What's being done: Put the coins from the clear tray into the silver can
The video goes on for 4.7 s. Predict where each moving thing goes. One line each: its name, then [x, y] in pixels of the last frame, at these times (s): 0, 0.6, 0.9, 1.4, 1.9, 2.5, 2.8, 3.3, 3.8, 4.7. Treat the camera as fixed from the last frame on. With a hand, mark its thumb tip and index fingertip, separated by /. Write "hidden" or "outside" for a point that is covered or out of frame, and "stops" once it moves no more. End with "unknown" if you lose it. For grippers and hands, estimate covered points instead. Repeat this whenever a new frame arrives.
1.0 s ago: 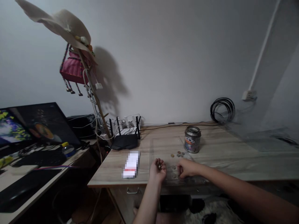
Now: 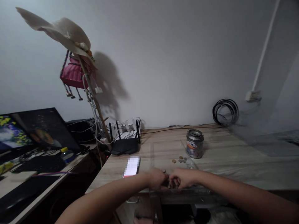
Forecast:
handful of coins: hidden hidden [166, 152] [165, 145] stops
left hand: [169, 190]/[165, 184] [171, 171]/[167, 173] [171, 146]/[171, 151] [168, 140]/[168, 143] [171, 143]/[172, 146] [169, 141]/[170, 142] [167, 142]/[170, 143] [169, 144]/[169, 142] [169, 143]/[169, 144] [167, 145]/[168, 142]
right hand: [181, 191]/[173, 188] [180, 173]/[178, 171] [167, 147]/[168, 149] [191, 126]/[190, 127] [191, 127]/[190, 127] [174, 136]/[173, 137] [195, 132]/[194, 132] [194, 130]/[193, 130] [168, 146]/[166, 144] [192, 130]/[192, 132]

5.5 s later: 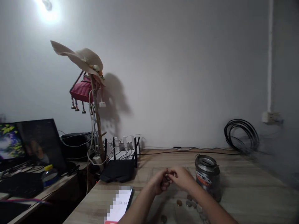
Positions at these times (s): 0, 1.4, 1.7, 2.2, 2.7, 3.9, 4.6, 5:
left hand: [168, 168]/[169, 176] [172, 177]/[173, 172] [170, 171]/[173, 173] [167, 175]/[168, 170] [167, 171]/[169, 169] [169, 171]/[174, 174] [166, 167]/[171, 171] [168, 171]/[173, 172]
right hand: [168, 176]/[167, 179] [171, 177]/[166, 180] [173, 169]/[172, 173] [206, 158]/[204, 159] [177, 162]/[175, 163] [199, 154]/[198, 153] [169, 179]/[163, 178] [184, 159]/[181, 158]

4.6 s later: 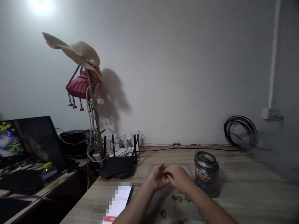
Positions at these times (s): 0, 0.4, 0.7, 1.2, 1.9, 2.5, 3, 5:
left hand: [166, 164]/[170, 168] [168, 168]/[172, 169] [167, 166]/[171, 168] [164, 163]/[170, 167] [163, 160]/[171, 166] [173, 194]/[173, 190] [171, 201]/[172, 201] [182, 201]/[188, 195]
right hand: [169, 176]/[163, 175] [184, 156]/[180, 155] [204, 153]/[204, 154] [196, 148]/[196, 147] [187, 154]/[185, 155] [190, 167]/[189, 166] [182, 195]/[178, 194] [200, 156]/[199, 157]

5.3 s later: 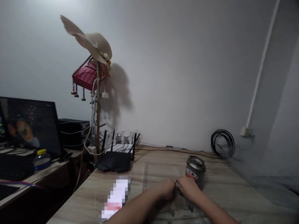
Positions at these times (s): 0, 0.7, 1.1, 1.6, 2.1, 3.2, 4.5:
left hand: [171, 195]/[173, 193] [169, 181]/[170, 181] [172, 173]/[171, 174] [167, 178]/[169, 178] [157, 206]/[157, 203] [160, 196]/[158, 189] outside/[172, 220]

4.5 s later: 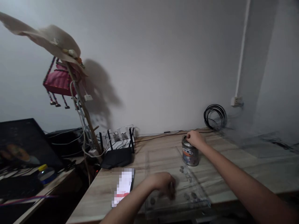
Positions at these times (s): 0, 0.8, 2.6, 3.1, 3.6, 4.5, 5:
left hand: [171, 198]/[174, 191] [179, 151]/[180, 150] [178, 173]/[179, 169] [172, 173]/[172, 174] [161, 155]/[159, 157] [160, 159]/[160, 153] [164, 164]/[166, 163]

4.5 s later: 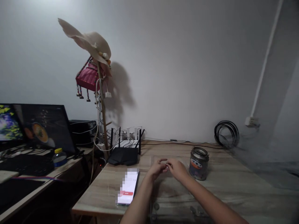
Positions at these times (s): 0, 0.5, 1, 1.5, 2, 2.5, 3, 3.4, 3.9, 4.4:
left hand: [167, 166]/[167, 160] [171, 172]/[172, 171] [187, 194]/[193, 188] [171, 201]/[174, 202] [169, 195]/[171, 196] [171, 196]/[172, 194] [170, 193]/[171, 192] [171, 193]/[172, 193] [170, 193]/[171, 192] [170, 183]/[171, 183]
right hand: [167, 165]/[165, 166] [200, 150]/[199, 150] [198, 196]/[193, 196] [189, 202]/[185, 202] [190, 209]/[189, 208] [185, 211]/[178, 199] [193, 209]/[186, 200] [197, 215]/[190, 214] [202, 150]/[199, 149] [200, 150]/[196, 148]

